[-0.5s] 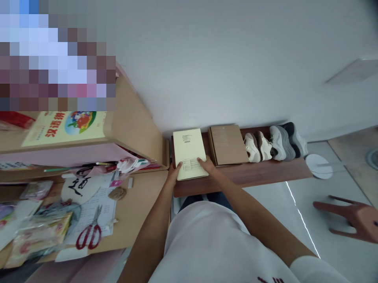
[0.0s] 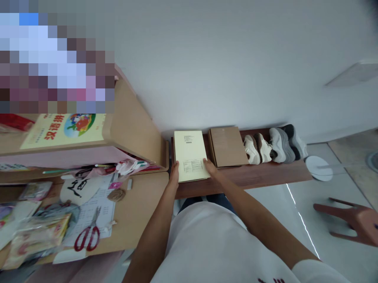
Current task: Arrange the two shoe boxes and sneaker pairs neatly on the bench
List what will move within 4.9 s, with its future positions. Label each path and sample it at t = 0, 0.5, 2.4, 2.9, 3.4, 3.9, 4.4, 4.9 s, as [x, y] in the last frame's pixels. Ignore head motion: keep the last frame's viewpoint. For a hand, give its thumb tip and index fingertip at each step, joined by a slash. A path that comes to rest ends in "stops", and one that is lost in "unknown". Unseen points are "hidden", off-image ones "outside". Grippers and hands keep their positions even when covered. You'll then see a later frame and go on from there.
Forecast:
right hand: [202, 158]/[200, 159] [203, 158]/[203, 154] [196, 162]/[202, 149] [203, 162]/[202, 152] unknown

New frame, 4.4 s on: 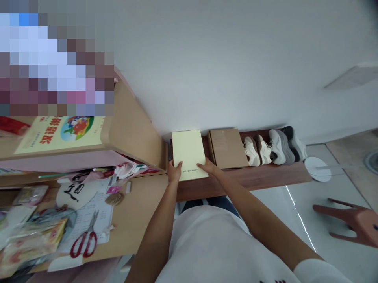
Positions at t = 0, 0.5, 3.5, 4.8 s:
brown shoe box: [227, 149] [227, 149] [227, 147] [220, 150]
left hand: [181, 162]/[175, 160] [180, 161]/[171, 157] [216, 159]/[215, 162] [215, 161]/[205, 160]
right hand: [195, 164]/[196, 158] [197, 165]/[203, 152] [245, 151]/[241, 143] unknown

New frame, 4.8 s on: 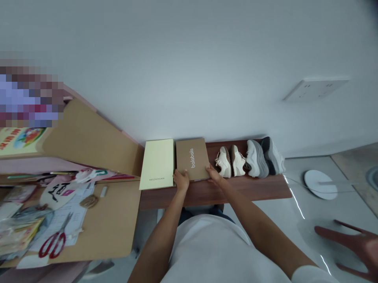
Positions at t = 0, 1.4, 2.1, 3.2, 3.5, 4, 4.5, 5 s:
small cream sneaker: [224, 162] [222, 162] [219, 155] stops
small cream sneaker: [238, 161] hidden [235, 152] [230, 155] stops
left hand: [185, 172]/[177, 170] [226, 176]/[221, 170] [227, 170]/[226, 165] [230, 169]/[229, 160] [249, 172]/[248, 165] [252, 175]/[249, 172] [259, 173]/[258, 169] [258, 169]/[258, 168]

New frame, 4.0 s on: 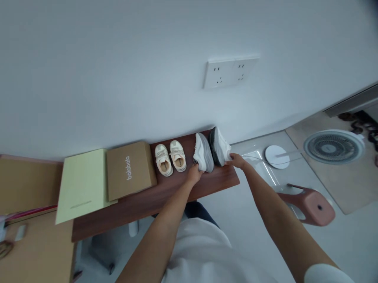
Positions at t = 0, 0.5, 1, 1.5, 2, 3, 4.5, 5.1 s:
pale yellow shoe box: [84, 185] [84, 185] [84, 185] [84, 185] [84, 185] [80, 189] [73, 196] [73, 196]
large gray-white sneaker: [203, 153] [203, 150] [199, 148] [200, 147] [199, 146] [197, 153] stops
left hand: [203, 172]/[200, 169] [205, 170]/[205, 166] [204, 167]/[205, 164] [207, 164]/[209, 163] [208, 165]/[210, 160] [51, 212]/[61, 209] [109, 200]/[113, 192] [131, 220]/[134, 200]
right hand: [225, 164]/[228, 161] [225, 159]/[226, 155] [219, 161]/[219, 159] [219, 161]/[217, 158] [211, 157]/[209, 151] [89, 213]/[96, 200] [140, 182]/[148, 172] unknown

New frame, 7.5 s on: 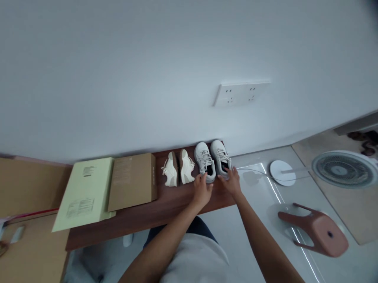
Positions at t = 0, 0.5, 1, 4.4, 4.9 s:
pale yellow shoe box: [85, 193] [85, 193] [85, 193] [94, 193] [94, 193]
large gray-white sneaker: [221, 159] [223, 159] [225, 159] [209, 167] [209, 167]
left hand: [208, 183]/[203, 173] [207, 175]/[208, 177] [204, 184]/[198, 180] [71, 205]/[80, 198] unknown

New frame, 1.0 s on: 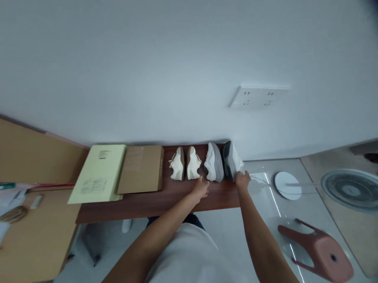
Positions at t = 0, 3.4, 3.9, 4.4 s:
large gray-white sneaker: [232, 160] [216, 166] stops
left hand: [208, 182]/[203, 177] [86, 182]/[93, 178] unknown
right hand: [240, 173]/[244, 172] [105, 182]/[127, 172] [106, 181]/[120, 175] [97, 182]/[109, 180]

